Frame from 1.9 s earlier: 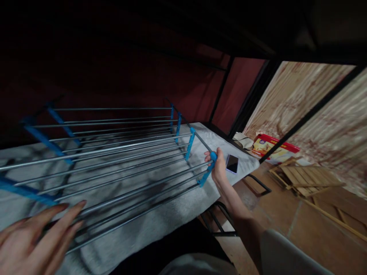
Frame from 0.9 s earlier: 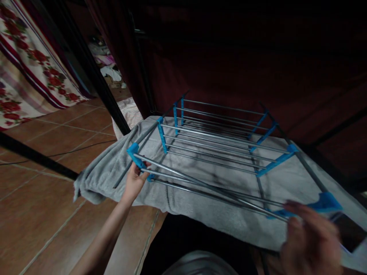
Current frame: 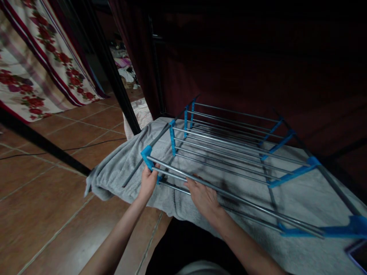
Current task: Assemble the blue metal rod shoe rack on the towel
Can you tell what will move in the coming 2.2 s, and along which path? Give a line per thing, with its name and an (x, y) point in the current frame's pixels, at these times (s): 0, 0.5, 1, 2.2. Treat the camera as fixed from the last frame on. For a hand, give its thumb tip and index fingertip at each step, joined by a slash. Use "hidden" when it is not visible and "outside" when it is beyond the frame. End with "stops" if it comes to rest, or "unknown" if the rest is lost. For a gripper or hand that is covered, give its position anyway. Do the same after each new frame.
blue and metal shoe rack: (224, 157) (224, 157) (223, 155) (240, 149)
long silver metal rod: (222, 196) (221, 196) (221, 196) (201, 198)
left hand: (159, 166)/(156, 169) (159, 165)/(156, 170) (160, 166)/(156, 171) (230, 216)/(254, 217)

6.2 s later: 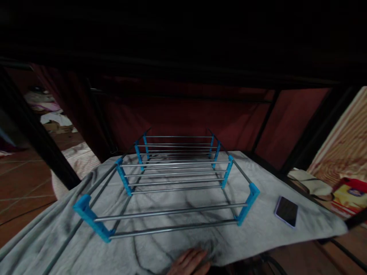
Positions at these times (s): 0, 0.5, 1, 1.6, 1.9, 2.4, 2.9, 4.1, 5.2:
blue and metal shoe rack: (178, 174) (178, 174) (178, 174) (179, 170) (180, 169) (177, 176) (180, 178) (171, 177) (169, 175)
long silver metal rod: hidden outside (150, 236) (172, 208) (172, 208) (170, 202) (182, 202) (175, 200) (179, 208)

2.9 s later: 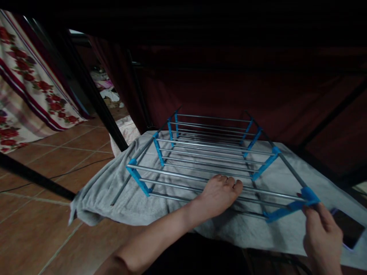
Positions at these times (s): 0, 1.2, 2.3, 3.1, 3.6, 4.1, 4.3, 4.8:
blue and metal shoe rack: (209, 159) (207, 157) (201, 154) (202, 155) (203, 157) (205, 158) stops
left hand: (233, 190)/(239, 185) (133, 168)/(127, 159) (136, 155)/(144, 161) stops
right hand: (307, 207)/(304, 196) (206, 191)/(197, 172) (161, 177)/(152, 170) (162, 177)/(153, 172) (154, 181)/(151, 169) (277, 193)/(278, 178) (317, 204)/(318, 197) (307, 184)/(298, 184)

